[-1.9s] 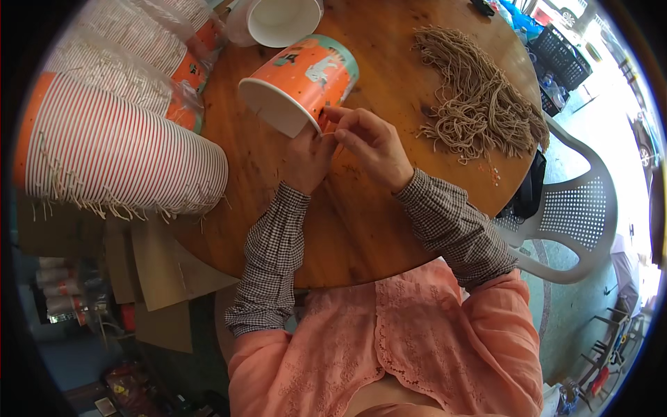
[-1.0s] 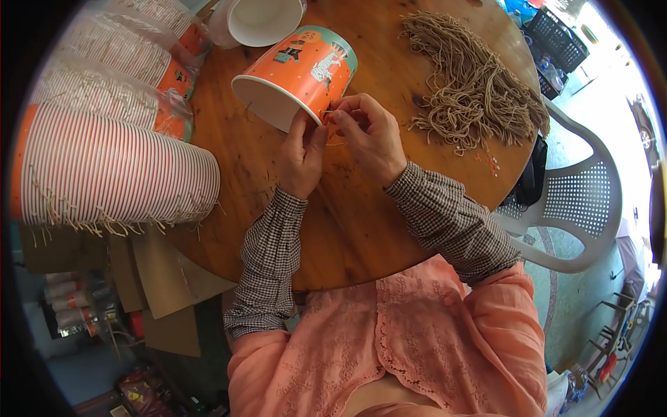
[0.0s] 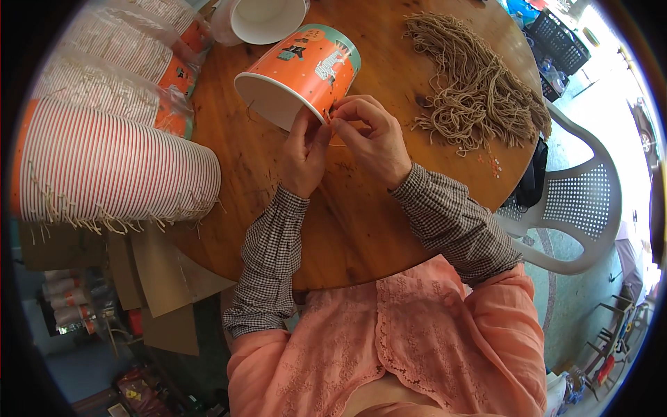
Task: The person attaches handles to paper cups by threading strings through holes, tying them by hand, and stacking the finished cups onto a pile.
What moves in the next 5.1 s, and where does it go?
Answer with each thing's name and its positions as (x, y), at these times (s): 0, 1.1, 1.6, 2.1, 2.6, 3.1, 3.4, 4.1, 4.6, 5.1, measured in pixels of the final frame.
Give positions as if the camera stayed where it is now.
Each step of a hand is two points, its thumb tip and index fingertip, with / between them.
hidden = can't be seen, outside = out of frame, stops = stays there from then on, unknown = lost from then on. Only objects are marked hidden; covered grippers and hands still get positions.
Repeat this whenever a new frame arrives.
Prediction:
orange paper cup: (299, 75) (321, 63) (323, 66) (305, 77) (307, 81) (305, 92) (288, 99) (332, 100) (351, 108) (366, 134)
piece of twine: (332, 117) (326, 114) (331, 121) (324, 117) (322, 121) (317, 104) (311, 88) (335, 94) (368, 122) (356, 120)
left hand: (328, 125)/(315, 99) (322, 120)/(317, 116) (332, 129)/(330, 122) (307, 117)/(304, 114) (320, 126)/(323, 125) (282, 148)/(276, 142) (330, 139)/(307, 107) (338, 130)/(342, 109) (355, 131)/(354, 125) (349, 133)/(350, 132)
right hand: (338, 123)/(339, 119) (335, 125)/(336, 115) (342, 115)/(336, 119) (341, 119)/(332, 105) (339, 129)/(328, 113) (325, 108)/(323, 112) (319, 90)/(306, 96) (345, 94)/(339, 110) (390, 70)/(374, 92) (395, 86)/(400, 87)

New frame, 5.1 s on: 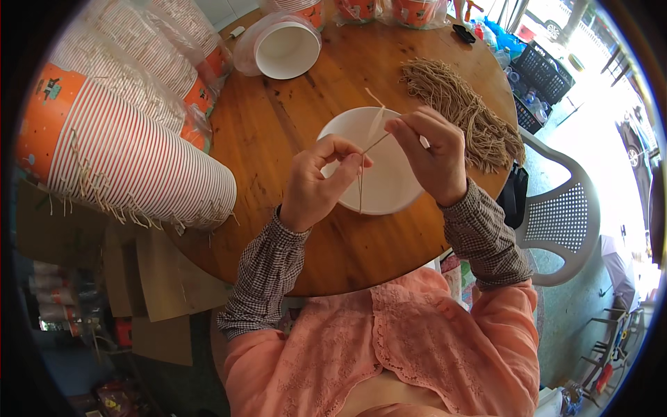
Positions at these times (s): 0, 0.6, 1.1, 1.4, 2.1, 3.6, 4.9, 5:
orange paper cup: (373, 160) (357, 165) (349, 160) (352, 162) (352, 162) (353, 163) (351, 151) (349, 147)
piece of twine: (367, 149) (342, 171) (369, 144) (360, 159) (362, 162) (360, 175) (365, 202) (354, 204)
left hand: (361, 158)/(361, 158) (319, 182)/(320, 178) (334, 202)/(329, 179) (319, 196)/(316, 176) (324, 198)/(325, 191) (337, 219)/(335, 213) (346, 202)/(342, 199) (348, 194)/(340, 186)
right hand: (395, 126)/(398, 127) (362, 184)/(365, 176) (343, 202)/(335, 188) (339, 200)/(331, 186) (344, 196)/(341, 191) (357, 180)/(359, 177) (405, 206)/(401, 199) (387, 230)/(379, 214)

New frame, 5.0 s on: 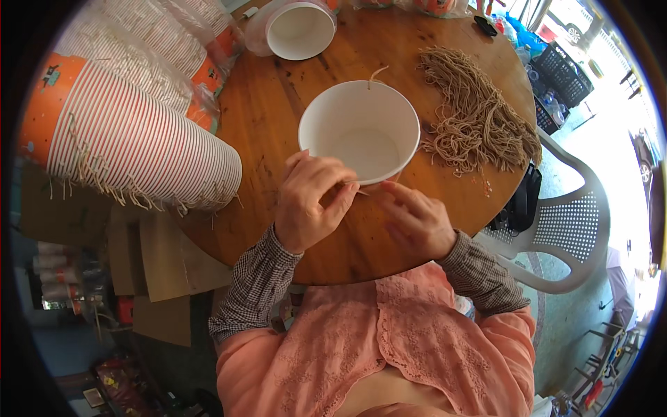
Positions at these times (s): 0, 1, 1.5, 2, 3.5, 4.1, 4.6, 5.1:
orange paper cup: (360, 132) hidden hidden (55, 95) hidden hidden hidden hidden
orange paper cup: (301, 31) (301, 31) (301, 31) (301, 31) (302, 35) (312, 42) (333, 90) (322, 99)
piece of twine: (363, 192) hidden (36, 153) (58, 155) hidden hidden hidden hidden
right hand: (395, 222)/(387, 205) (374, 214)/(360, 206) (357, 124)/(350, 117) (359, 135)/(355, 131) (358, 135)/(354, 129) (356, 141)/(351, 135) (374, 104)/(377, 89) (437, 87)/(437, 82)

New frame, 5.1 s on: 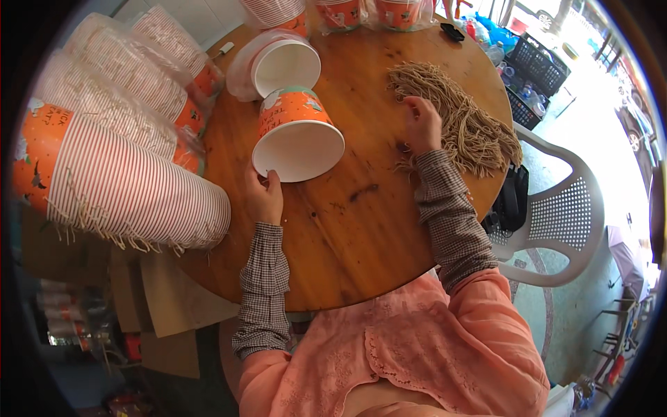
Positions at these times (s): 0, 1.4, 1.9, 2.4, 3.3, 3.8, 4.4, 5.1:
orange paper cup: (297, 133) (248, 157) stops
piece of twine: hidden (346, 160) (341, 161) (334, 172) (331, 173) (338, 160) (340, 159) (339, 172)
left hand: (270, 168)/(258, 156) (325, 185)/(332, 186) (334, 189)/(339, 193) (308, 180)/(318, 186) (307, 180)/(324, 196) (319, 183)/(319, 186) (318, 183)/(317, 182) (319, 183)/(315, 181)
right hand: (408, 105)/(407, 100) (364, 148)/(363, 145) (337, 192)/(331, 183) (341, 176)/(340, 175) (331, 183)/(332, 181) (329, 186)/(330, 180) (330, 183)/(333, 178) (332, 181)/(335, 178)

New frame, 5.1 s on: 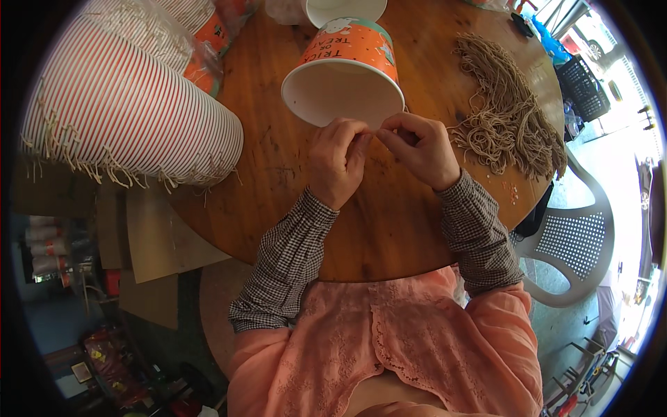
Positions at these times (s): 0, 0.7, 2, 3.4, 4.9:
orange paper cup: (344, 74) (319, 74) (335, 82) (304, 87) (300, 91)
piece of twine: (396, 125) (407, 113) (378, 118) (377, 122) (387, 108)
left hand: (368, 132)/(364, 128) (356, 123)/(348, 107) (371, 134)/(368, 119) (371, 130)/(367, 127) (355, 122)/(350, 117)
right hand: (385, 133)/(388, 131) (375, 135)/(372, 137) (382, 121)/(383, 115) (391, 122)/(388, 114) (420, 103)/(423, 98)

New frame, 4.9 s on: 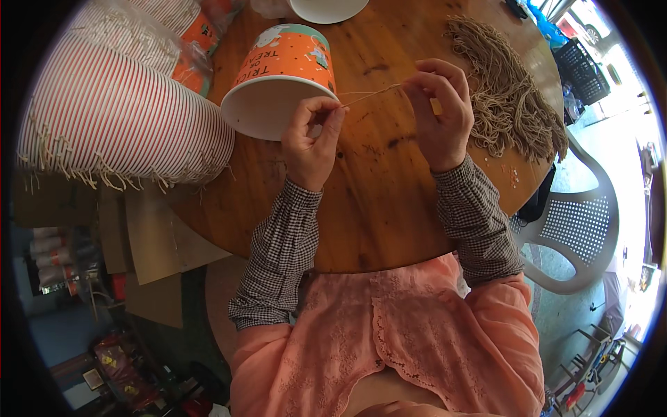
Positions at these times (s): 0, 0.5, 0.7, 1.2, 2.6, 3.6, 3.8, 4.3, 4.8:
piece of twine: (373, 93) (362, 107) (365, 106) (368, 104) (391, 117) (379, 119) (363, 117) (364, 113) (375, 111)
left hand: (342, 110)/(336, 105) (354, 115)/(352, 105) (357, 119)/(353, 108) (353, 114)/(357, 109) (356, 117)/(353, 114) (346, 114)/(357, 117) (347, 115)/(359, 118) (353, 119)/(354, 114) (361, 127)/(358, 125)
right hand: (406, 86)/(410, 80) (377, 112)/(376, 107) (384, 106)/(382, 102) (382, 106)/(382, 100) (371, 122)/(374, 115) (367, 126)/(365, 111) (369, 125)/(367, 114) (380, 110)/(382, 106) (394, 94)/(399, 92)

